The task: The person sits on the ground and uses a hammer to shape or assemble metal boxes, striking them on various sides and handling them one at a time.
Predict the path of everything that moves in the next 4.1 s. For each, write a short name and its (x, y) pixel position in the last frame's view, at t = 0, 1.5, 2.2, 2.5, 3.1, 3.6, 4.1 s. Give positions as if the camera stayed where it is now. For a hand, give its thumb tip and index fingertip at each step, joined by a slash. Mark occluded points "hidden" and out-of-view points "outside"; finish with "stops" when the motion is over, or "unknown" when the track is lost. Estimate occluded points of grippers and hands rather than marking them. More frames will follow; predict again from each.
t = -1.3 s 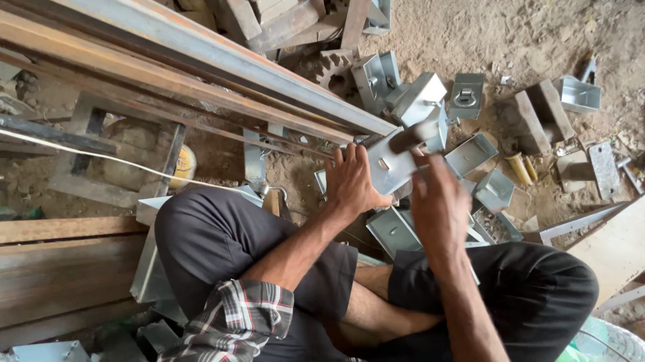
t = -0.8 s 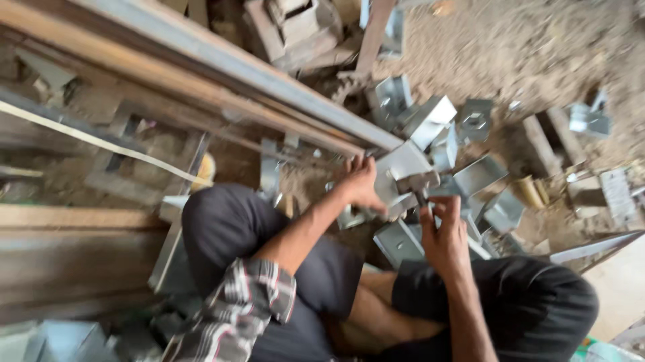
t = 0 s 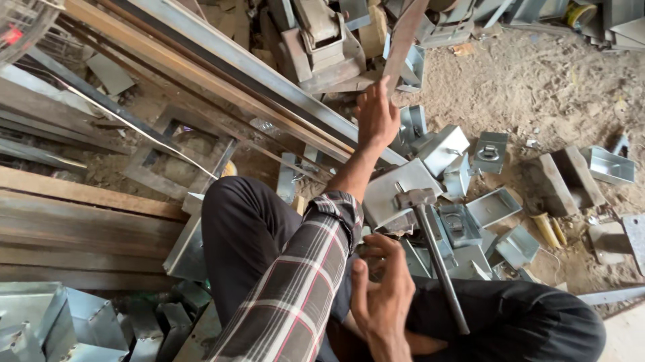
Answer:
metal hammer: (431, 241) (423, 212) (430, 216) (522, 234) (525, 240) (488, 221) (466, 213)
galvanized metal box with a small loop on its face: (399, 193) (404, 180) (406, 185) (399, 189) (405, 200) (417, 191) (417, 193)
left hand: (394, 103)/(387, 74) (394, 187)/(378, 162) (388, 186)/(387, 162) (385, 145)/(432, 150) (389, 189)/(435, 183) (412, 223)/(406, 161) (401, 225)/(393, 175)
right hand: (359, 253)/(371, 239) (422, 220)/(444, 191) (419, 232)/(421, 228) (502, 233)/(499, 240) (522, 238)/(504, 234) (475, 228)/(480, 210) (459, 228)/(480, 200)

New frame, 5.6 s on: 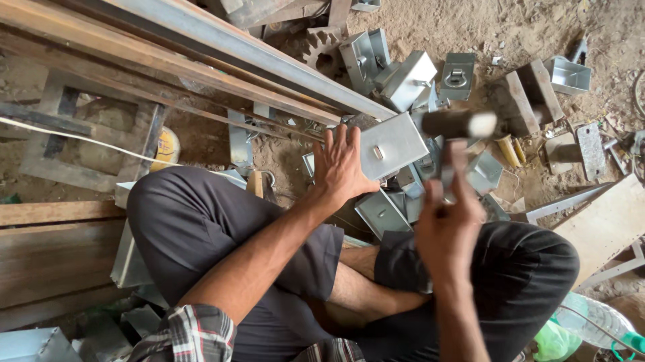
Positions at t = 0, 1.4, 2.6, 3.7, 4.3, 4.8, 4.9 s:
metal hammer: (450, 166) (439, 149) (458, 203) (429, 203) (434, 191) (407, 185) (404, 186)
galvanized metal box with a small loop on its face: (385, 150) (386, 145) (377, 151) (357, 156) (348, 132) (369, 144) (369, 145)
left hand: (374, 186)/(354, 133) (378, 181)/(355, 132) (370, 186)/(373, 111) (386, 202)/(378, 150) (361, 190)/(357, 134) (370, 189)/(341, 122) (371, 193)/(340, 130)
right hand: (424, 183)/(451, 144) (421, 171)/(434, 130) (464, 200)/(460, 190) (433, 196)/(430, 187) (431, 196)/(437, 179) (399, 199)/(413, 168) (396, 200)/(412, 164)

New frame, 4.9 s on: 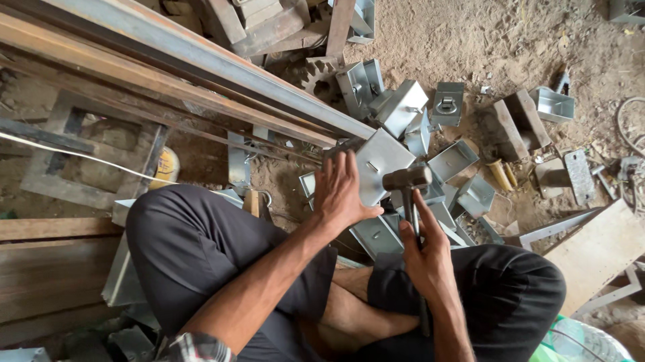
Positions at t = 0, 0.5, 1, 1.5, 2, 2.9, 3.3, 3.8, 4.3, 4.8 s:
metal hammer: (410, 209) (403, 177) (388, 185) (390, 175) (429, 160) (449, 199) (437, 236) (441, 227) (438, 220) (423, 233)
galvanized metal box with a small loop on its face: (375, 167) (374, 167) (373, 167) (376, 168) (375, 165) (373, 163) (367, 171) (351, 167) (360, 168) (364, 171)
left hand: (376, 214)/(347, 152) (374, 207)/(347, 165) (377, 206)/(348, 165) (376, 204)/(347, 164) (375, 202)/(347, 163) (375, 205)/(350, 150) (381, 200)/(361, 146) (349, 182)/(392, 157) (349, 158)/(395, 181) (376, 213)/(357, 141)
right hand: (402, 223)/(418, 188) (393, 198)/(405, 153) (379, 197)/(388, 157) (389, 196)/(384, 152) (422, 182)/(443, 145) (456, 204)/(445, 196) (449, 220)/(434, 216) (454, 213)/(441, 213) (449, 208)/(433, 207) (429, 212)/(423, 216)

